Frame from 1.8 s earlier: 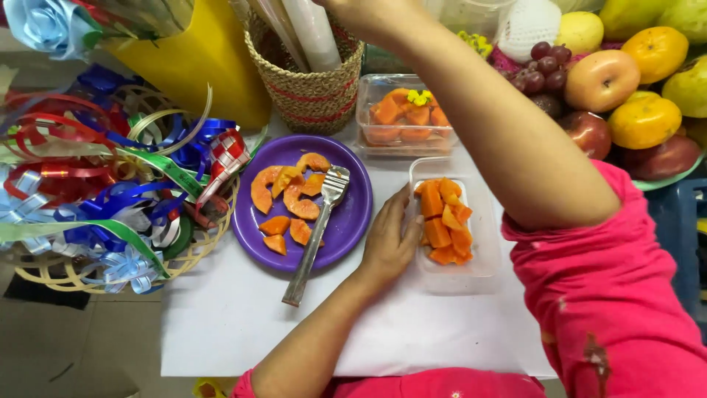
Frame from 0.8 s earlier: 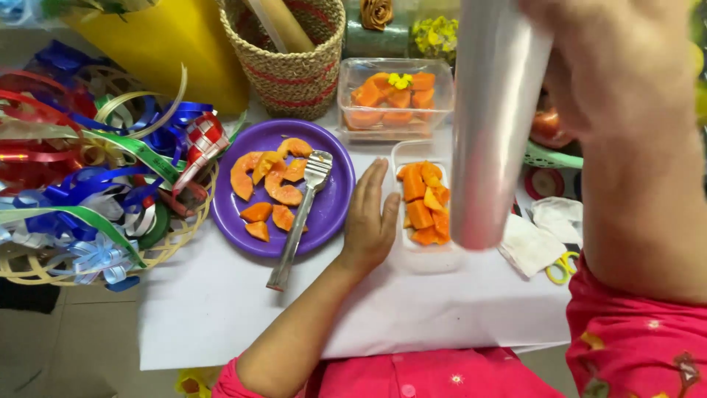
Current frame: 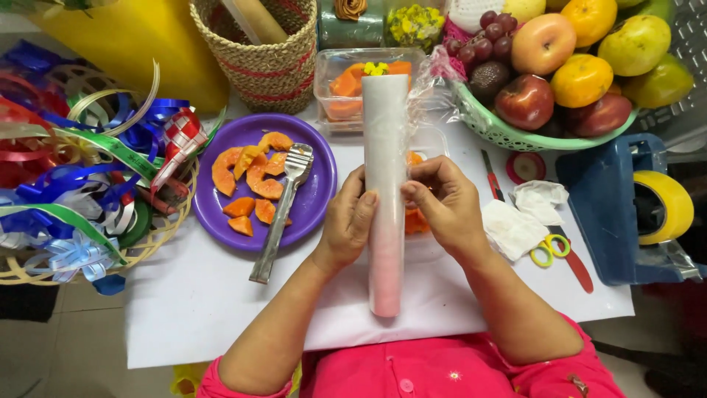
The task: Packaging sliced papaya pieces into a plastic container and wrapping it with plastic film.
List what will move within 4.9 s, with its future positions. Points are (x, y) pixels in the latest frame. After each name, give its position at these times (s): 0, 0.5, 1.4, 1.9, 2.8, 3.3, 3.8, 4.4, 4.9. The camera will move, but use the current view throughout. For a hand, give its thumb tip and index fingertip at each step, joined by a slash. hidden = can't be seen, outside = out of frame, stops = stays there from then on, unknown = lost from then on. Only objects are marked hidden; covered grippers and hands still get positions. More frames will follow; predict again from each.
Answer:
roll of clear plastic film: (386, 193) (392, 204) (396, 211) (377, 207) (387, 211) (384, 206) (382, 208) (389, 217) (386, 210)
left hand: (371, 189)/(380, 160) (373, 190)/(397, 174) (374, 201)/(399, 190) (371, 206)/(388, 176) (396, 215)/(396, 185) (383, 201)/(387, 182) (381, 201)/(386, 188) (394, 213)/(393, 181) (395, 211)/(391, 181)
right hand: (404, 183)/(410, 176) (435, 164)/(431, 167) (464, 149)/(469, 150) (477, 154)/(478, 149) (437, 168)/(435, 172) (449, 157)/(441, 161) (441, 171)/(427, 172) (416, 193)/(439, 190) (427, 184)/(436, 191)

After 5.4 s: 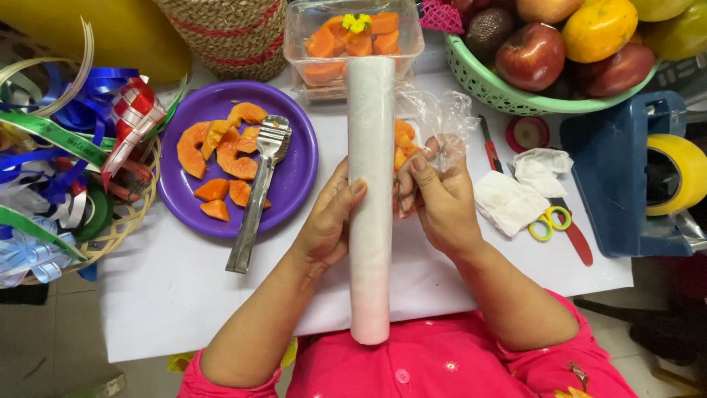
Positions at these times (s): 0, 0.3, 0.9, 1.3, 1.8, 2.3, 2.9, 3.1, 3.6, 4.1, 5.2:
roll of clear plastic film: (371, 199) (363, 188) (351, 182) (351, 184) (345, 184) (350, 187) (354, 189) (352, 185) (332, 168) (334, 176) (324, 182)
left hand: (366, 181)/(380, 156) (359, 178)/(367, 143) (349, 174)/(353, 135) (350, 170)/(356, 141) (338, 167)/(348, 140) (341, 167)/(352, 135) (344, 163)/(350, 140) (341, 161)/(347, 137) (323, 157)/(330, 130) (317, 155)/(328, 134) (292, 154)/(351, 159)
right hand: (419, 159)/(424, 153) (397, 175)/(396, 172) (380, 194)/(380, 189) (390, 188)/(382, 198) (377, 201)/(374, 204) (396, 195)/(389, 212) (399, 183)/(394, 193) (396, 184)/(391, 192) (376, 207)/(374, 216) (377, 208)/(373, 217) (366, 238)/(369, 247)

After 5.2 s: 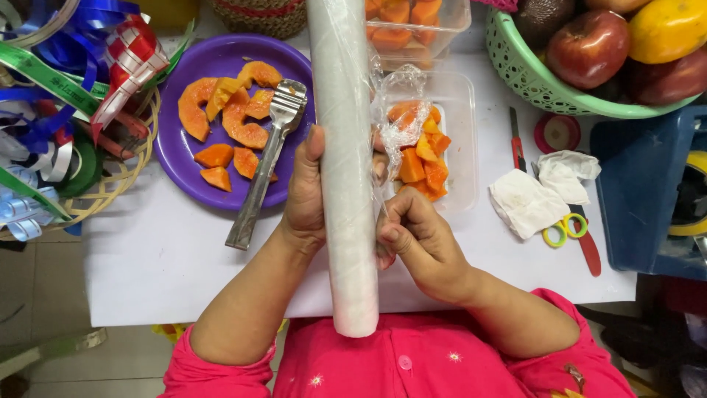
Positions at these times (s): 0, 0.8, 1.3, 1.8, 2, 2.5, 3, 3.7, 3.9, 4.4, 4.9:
roll of clear plastic film: (347, 160) (322, 157) (316, 165) (309, 155) (313, 150) (357, 174) (389, 192) (401, 194) (408, 197) (401, 202) (386, 196)
left hand: (315, 124)/(380, 138) (284, 112)/(340, 117) (273, 110)/(329, 113) (266, 114)/(324, 111) (283, 125)/(328, 110) (349, 170)/(397, 130) (402, 182)/(414, 137) (394, 170)/(414, 144) (407, 177)/(419, 148) (427, 195)/(408, 164) (413, 163)/(393, 153)
right hand: (387, 226)/(387, 237) (364, 244)/(370, 252) (365, 258)/(368, 262) (380, 257)/(383, 257) (404, 261)/(409, 259) (473, 244)/(433, 230) (478, 159)/(478, 157) (522, 132)/(514, 128) (539, 128)/(536, 129) (549, 119)/(549, 121) (507, 122)/(508, 120)

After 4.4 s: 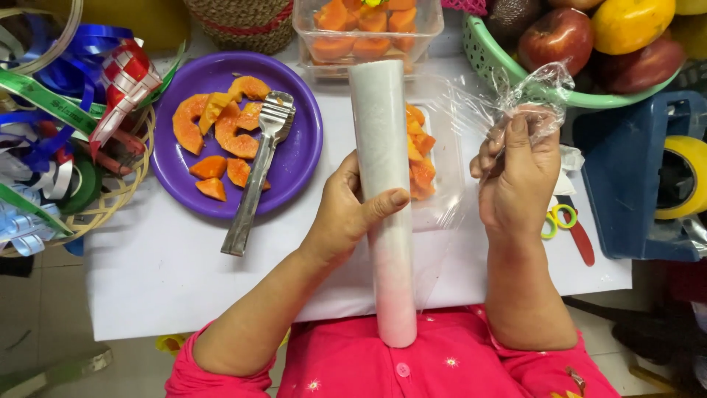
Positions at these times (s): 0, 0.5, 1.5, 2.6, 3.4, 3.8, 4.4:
roll of clear plastic film: (387, 201) (371, 196) (398, 225) (376, 211) (348, 189) (345, 197) (347, 186)
clear plastic container of papaya chunks: (420, 153) (420, 153) (420, 153) (420, 153) (417, 163) (415, 170) (427, 172)
left hand: (408, 192)/(391, 164) (391, 161)/(374, 154) (429, 222)/(413, 174) (383, 199)/(391, 167) (360, 146)/(360, 133) (359, 148)/(352, 146) (354, 133)/(338, 139)
right hand: (521, 114)/(522, 116) (483, 120)/(484, 117) (516, 172)/(535, 160) (520, 110)/(555, 110) (475, 109)/(492, 104) (478, 125)/(495, 119) (479, 111)/(493, 100)

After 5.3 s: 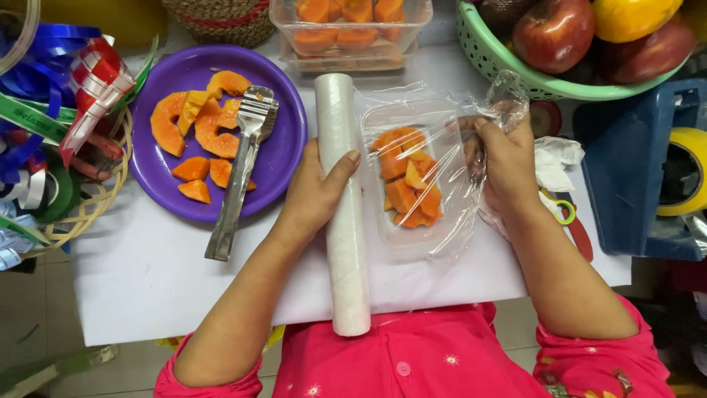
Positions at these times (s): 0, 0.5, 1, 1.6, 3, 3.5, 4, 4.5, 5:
roll of clear plastic film: (344, 205) (349, 204) (355, 210) (355, 225) stops
left hand: (358, 150)/(333, 136) (358, 152)/(312, 130) (363, 161)/(335, 135) (397, 110)/(396, 96) (412, 125)/(416, 101) (417, 127)/(420, 98) (422, 130)/(419, 96) stops
right hand: (478, 122)/(494, 108) (480, 117)/(487, 105) (482, 116)/(484, 116) (498, 111)/(498, 101) (478, 247)/(475, 254) (490, 241)/(488, 251) (493, 235)/(491, 223) (503, 222)/(488, 217) (490, 205)/(494, 189)

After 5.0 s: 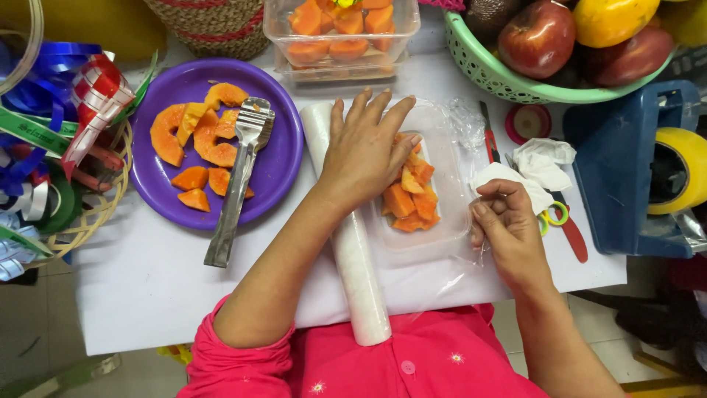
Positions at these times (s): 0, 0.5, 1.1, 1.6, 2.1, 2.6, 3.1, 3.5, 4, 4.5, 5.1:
left hand: (414, 138)/(410, 101) (416, 139)/(413, 101) (417, 140)/(414, 100) (418, 142)/(405, 100) (416, 125)/(404, 75) (354, 116)/(361, 84) (343, 119)/(360, 95) (339, 119)/(366, 86) (388, 140)/(393, 114) (384, 141)/(395, 115) (389, 134)/(389, 84)
right hand: (482, 206)/(485, 191) (490, 198)/(479, 188) (452, 115)/(453, 108) (499, 111)/(500, 115) (495, 100)/(461, 80) (431, 75)/(418, 96) (435, 82)/(426, 85) (438, 80)/(427, 83) (436, 83)/(427, 85) (435, 83)/(426, 89) (486, 143)/(478, 118)

